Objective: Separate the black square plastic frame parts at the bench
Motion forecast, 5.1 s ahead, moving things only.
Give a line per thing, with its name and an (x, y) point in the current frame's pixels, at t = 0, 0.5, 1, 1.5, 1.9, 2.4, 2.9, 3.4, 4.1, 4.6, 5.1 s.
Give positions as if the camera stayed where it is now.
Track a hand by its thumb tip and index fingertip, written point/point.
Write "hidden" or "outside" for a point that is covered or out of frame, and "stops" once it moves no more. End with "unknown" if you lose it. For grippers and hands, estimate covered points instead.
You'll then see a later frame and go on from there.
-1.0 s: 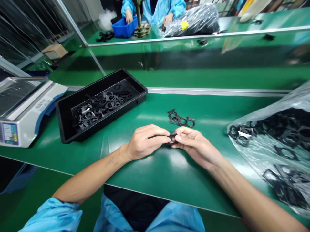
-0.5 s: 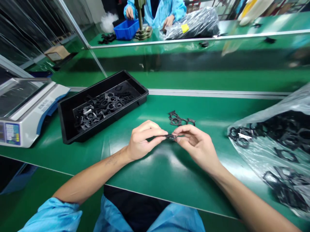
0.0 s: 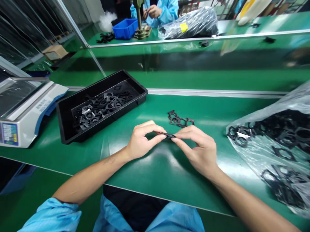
left hand: (166, 134)/(166, 134) (167, 134)/(164, 133) (168, 136)/(164, 135) (167, 134)/(163, 133) (168, 134)/(162, 134) (168, 134)/(162, 133) (168, 134)/(162, 133) (168, 133)/(162, 133) (168, 132)/(162, 132) (169, 135)/(164, 133) (170, 140)/(168, 138)

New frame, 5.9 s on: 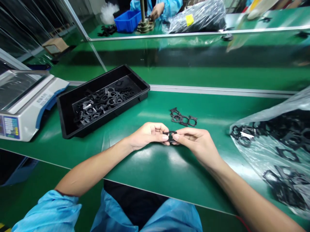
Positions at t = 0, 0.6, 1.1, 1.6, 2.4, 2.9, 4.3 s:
left hand: (171, 138)/(168, 135) (172, 134)/(168, 132) (172, 134)/(167, 130) (174, 139)/(171, 129) (173, 134)/(166, 131) (173, 134)/(166, 131) (172, 139)/(169, 137)

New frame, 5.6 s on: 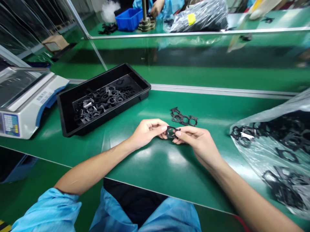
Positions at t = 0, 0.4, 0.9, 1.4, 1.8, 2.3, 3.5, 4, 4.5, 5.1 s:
black square plastic frame part: (171, 133) (171, 133) (172, 134) (172, 134) (170, 137) (170, 140) (171, 146) (173, 135) (172, 134) (171, 137)
left hand: (171, 126)/(168, 128) (171, 131)/(167, 128) (169, 134)/(171, 125) (171, 135)/(167, 133) (172, 128)/(170, 133) (174, 135)/(170, 138) (173, 139)/(169, 142) (173, 136)/(171, 134) (167, 134)/(165, 133) (167, 137)/(169, 137)
right hand: (174, 132)/(175, 133) (173, 129)/(173, 130) (168, 139)/(173, 130) (171, 134)/(173, 132) (171, 134)/(173, 135) (170, 138)/(174, 138) (171, 142)/(172, 144) (173, 135)/(175, 136) (176, 137)/(179, 135) (175, 138)/(174, 140)

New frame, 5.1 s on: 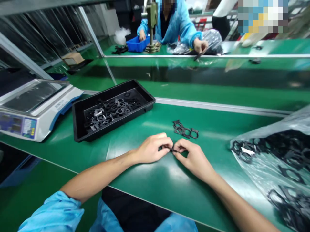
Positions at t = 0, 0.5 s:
black square plastic frame part: (173, 150) (162, 117)
left hand: (169, 148)/(171, 149) (160, 119)/(159, 116)
right hand: (176, 150)/(175, 152) (173, 142)/(173, 137)

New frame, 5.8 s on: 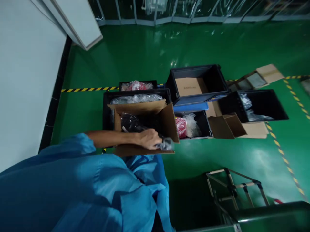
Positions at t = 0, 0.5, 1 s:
clear bag of black parts with white label: (143, 131) (178, 152) outside
left hand: (159, 147)/(155, 143) (189, 141)/(182, 140) outside

